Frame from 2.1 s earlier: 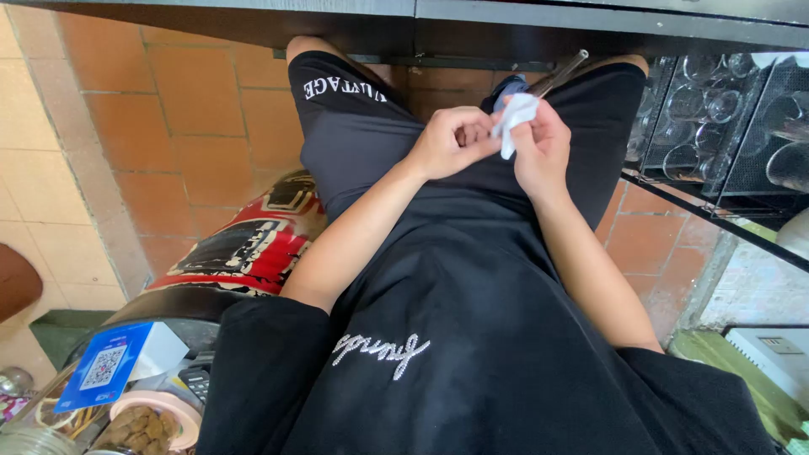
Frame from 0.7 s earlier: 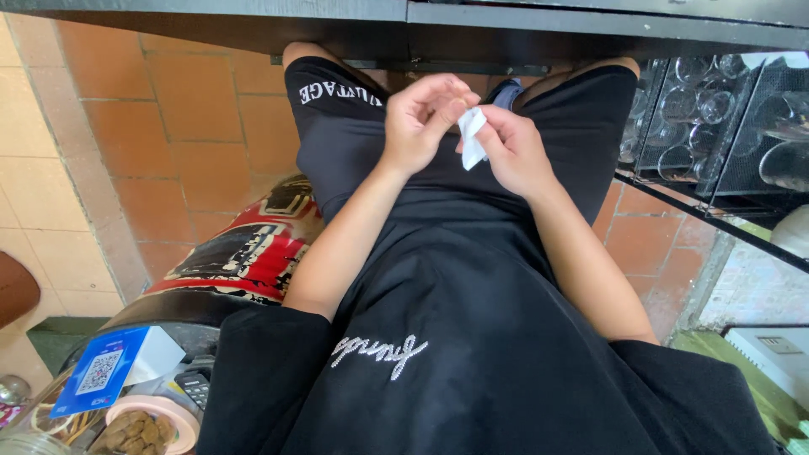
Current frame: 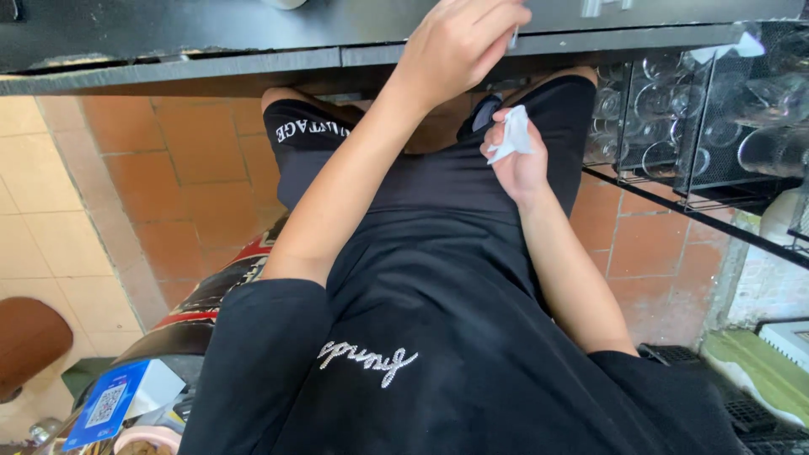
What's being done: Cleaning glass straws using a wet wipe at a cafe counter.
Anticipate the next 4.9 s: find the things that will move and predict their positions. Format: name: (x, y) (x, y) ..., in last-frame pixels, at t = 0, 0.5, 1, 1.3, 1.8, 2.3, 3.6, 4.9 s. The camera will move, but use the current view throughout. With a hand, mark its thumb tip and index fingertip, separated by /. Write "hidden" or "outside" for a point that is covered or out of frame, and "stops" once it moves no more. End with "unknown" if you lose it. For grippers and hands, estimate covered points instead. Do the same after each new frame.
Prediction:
white wet wipe: (512, 134) (512, 134) (503, 132) (503, 132) (501, 133) (493, 127) (477, 139) (515, 121)
clear glass straw: (516, 28) outside hidden hidden hidden hidden hidden hidden
clear glass straw: hidden hidden hidden hidden outside (298, 119) (466, 110) (489, 133)
left hand: (507, 31)/(518, 16) outside (257, 1)/outside outside outside (249, 219)/(221, 236) (450, 159)/(456, 141) (464, 157)/(468, 161)
right hand: (518, 121)/(500, 116) (523, 117)/(502, 115) (514, 115)/(492, 106) (515, 115)/(492, 107) (513, 118)/(490, 109) (507, 121)/(495, 99) (478, 139)/(482, 131) (524, 98)/(520, 99)

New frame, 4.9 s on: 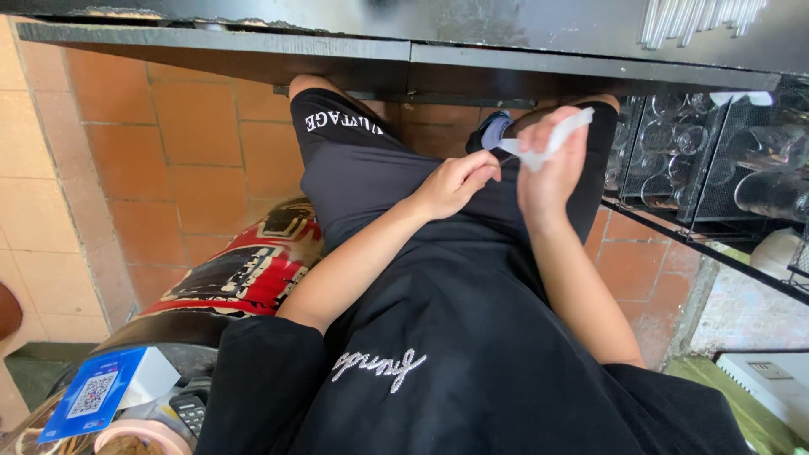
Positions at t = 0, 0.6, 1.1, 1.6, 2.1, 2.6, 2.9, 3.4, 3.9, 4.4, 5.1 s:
white wet wipe: (549, 139) (545, 126) (553, 131) (550, 123) (518, 133) (522, 135) (521, 139) (506, 143) (527, 135) (544, 131) (535, 134)
clear glass straw: (521, 148) (520, 134) (523, 139) (523, 137) (534, 128) (539, 127) (541, 130) (536, 133) (536, 133) (531, 138) (533, 139)
left hand: (493, 168)/(494, 173) (481, 152)/(486, 153) (483, 160)/(487, 156) (482, 159)/(486, 156) (482, 155)/(483, 153) (487, 163)/(487, 159) stops
right hand: (561, 119)/(556, 119) (564, 109)/(553, 102) (593, 111)/(558, 107) (567, 111)/(546, 102) (525, 125)/(529, 110) (542, 122)/(520, 117) (540, 126)/(517, 122) (516, 139)/(513, 120) (544, 122)/(541, 108) (583, 108)/(543, 102) (571, 116)/(534, 110)

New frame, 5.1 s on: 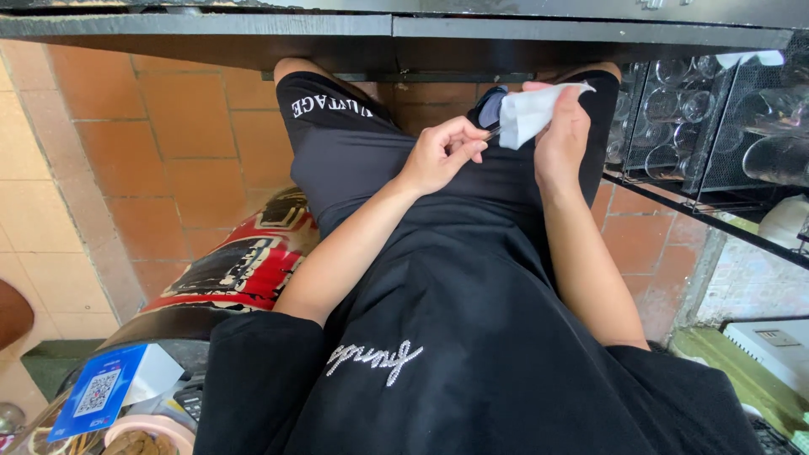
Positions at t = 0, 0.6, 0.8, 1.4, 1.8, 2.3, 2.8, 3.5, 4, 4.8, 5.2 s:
white wet wipe: (531, 112) (516, 113) (548, 96) (556, 98) (488, 128) (515, 109) (493, 136) (464, 154) (517, 130) (527, 115) (523, 115)
clear glass straw: (528, 119) (533, 104) (526, 114) (523, 123) (524, 103) (526, 105) (503, 86) (449, 119) (459, 105) outside outside
left hand: (482, 145)/(485, 141) (480, 144)/(481, 140) (481, 147)/(485, 140) (481, 149)/(485, 143) (477, 146)/(477, 142) (480, 147)/(483, 139) (458, 113)/(465, 103) (436, 106)/(432, 96) (415, 97)/(409, 80) outside outside
right hand: (568, 92)/(529, 88) (533, 99)/(519, 79) (571, 82)/(554, 62) (586, 84)/(564, 73) (495, 121)/(482, 110) (529, 95)/(515, 86) (498, 121)/(484, 120) (462, 141)/(455, 142) (538, 106)/(505, 116) (550, 95)/(515, 100) (534, 96)/(523, 96)

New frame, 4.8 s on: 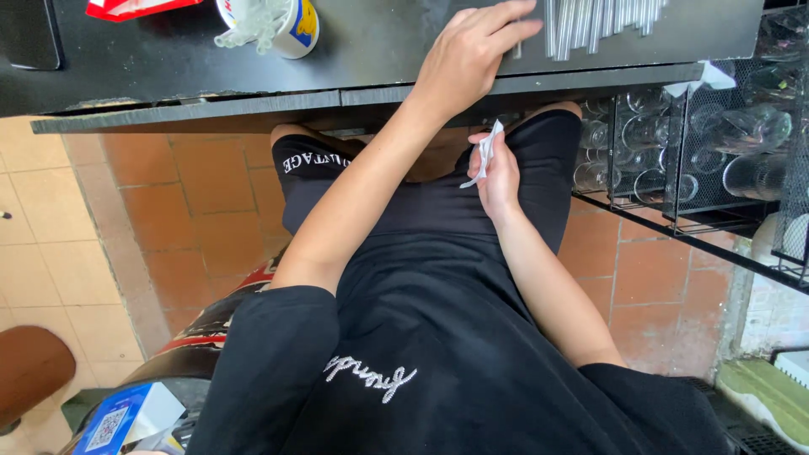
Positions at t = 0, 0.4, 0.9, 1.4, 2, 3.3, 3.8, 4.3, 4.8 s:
white wet wipe: (485, 152) (480, 153) (466, 149) (457, 156) (469, 148) (450, 139) (510, 132) (499, 138) (488, 138)
clear glass straw: (518, 30) (545, 25) hidden hidden hidden hidden hidden hidden hidden
clear glass straw: hidden hidden hidden hidden (445, 144) (468, 142) (531, 131) (518, 140) (506, 142)
left hand: (503, 44)/(525, 28) (477, 46)/(504, 29) (229, 63)/(196, 52) (196, 49)/(173, 58) (391, 186)/(386, 182) (447, 184)/(460, 182) (415, 113)/(413, 70) (441, 92)/(421, 31) (396, 135)/(399, 117)
right hand: (503, 133)/(473, 139) (487, 135)/(480, 136) (484, 142)/(465, 134) (481, 141)/(461, 135) (499, 152)/(467, 130) (458, 143)/(451, 131) (546, 121)/(528, 115) (532, 129)/(512, 118) (519, 131)/(499, 122)

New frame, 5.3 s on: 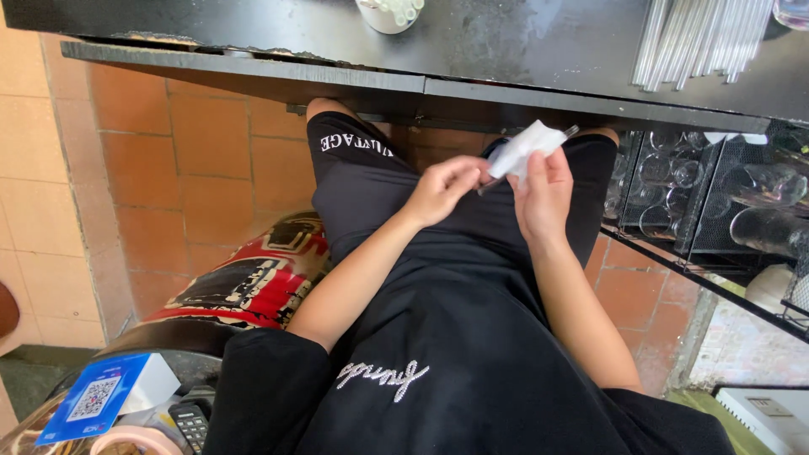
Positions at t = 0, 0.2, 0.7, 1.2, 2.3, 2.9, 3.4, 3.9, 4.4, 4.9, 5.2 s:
white wet wipe: (526, 149) (529, 147) (544, 151) (513, 144) (527, 145) (485, 152) (535, 139) (536, 141) (519, 140) (525, 140) (526, 137)
clear glass straw: (527, 161) (528, 159) (514, 159) (506, 153) (509, 163) (515, 155) (509, 156) stops
left hand: (474, 168)/(485, 158) (484, 185)/(496, 183) (474, 175)/(480, 173) (463, 166)/(471, 176) (477, 183)/(479, 175) (474, 175)/(471, 178) (471, 170)/(476, 173) (478, 179)/(477, 175) (473, 172)/(476, 173) stops
right hand: (539, 152)/(531, 140) (530, 152)/(529, 141) (570, 146)/(550, 142) (522, 147)/(515, 137) (555, 135)/(534, 132) (486, 166)/(480, 157) (544, 138)/(533, 132) (559, 137)/(535, 139) (534, 140)/(523, 132) (545, 137)/(528, 138) (536, 138)/(529, 129)

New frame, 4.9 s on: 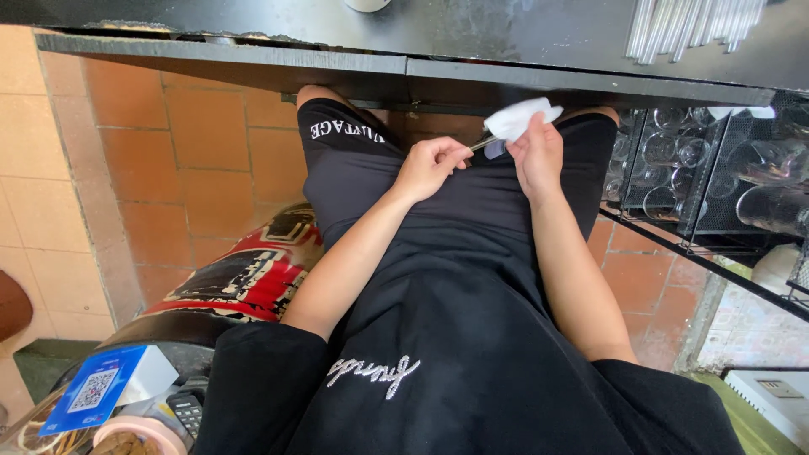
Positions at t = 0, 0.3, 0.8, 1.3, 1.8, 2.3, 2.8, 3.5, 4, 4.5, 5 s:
white wet wipe: (520, 119) (521, 115) (480, 131) (504, 125) (476, 148) (475, 159) (459, 158) (457, 155) (433, 150) (536, 180) (586, 179)
clear glass straw: (501, 135) (502, 133) (512, 124) (509, 127) (461, 137) (449, 132) (447, 131) (435, 126) (441, 129) (484, 92) (588, 14)
left hand: (465, 151)/(469, 153) (467, 153)/(469, 154) (468, 157)/(460, 163) (471, 159)/(468, 160) (449, 131)/(456, 112) (409, 111)/(412, 103) (413, 110)/(418, 101) (404, 106)/(411, 96) (424, 117)/(429, 111) (420, 103)/(429, 94) (574, 62)/(583, 53)
right hand: (540, 114)/(522, 116) (531, 116)/(523, 107) (488, 137)/(480, 134) (509, 123)/(503, 123) (478, 146)/(472, 143) (477, 146)/(473, 154) (470, 150)/(465, 149) (464, 136)/(449, 147) (435, 138)/(433, 135) (560, 168)/(536, 158) (613, 166)/(593, 158)

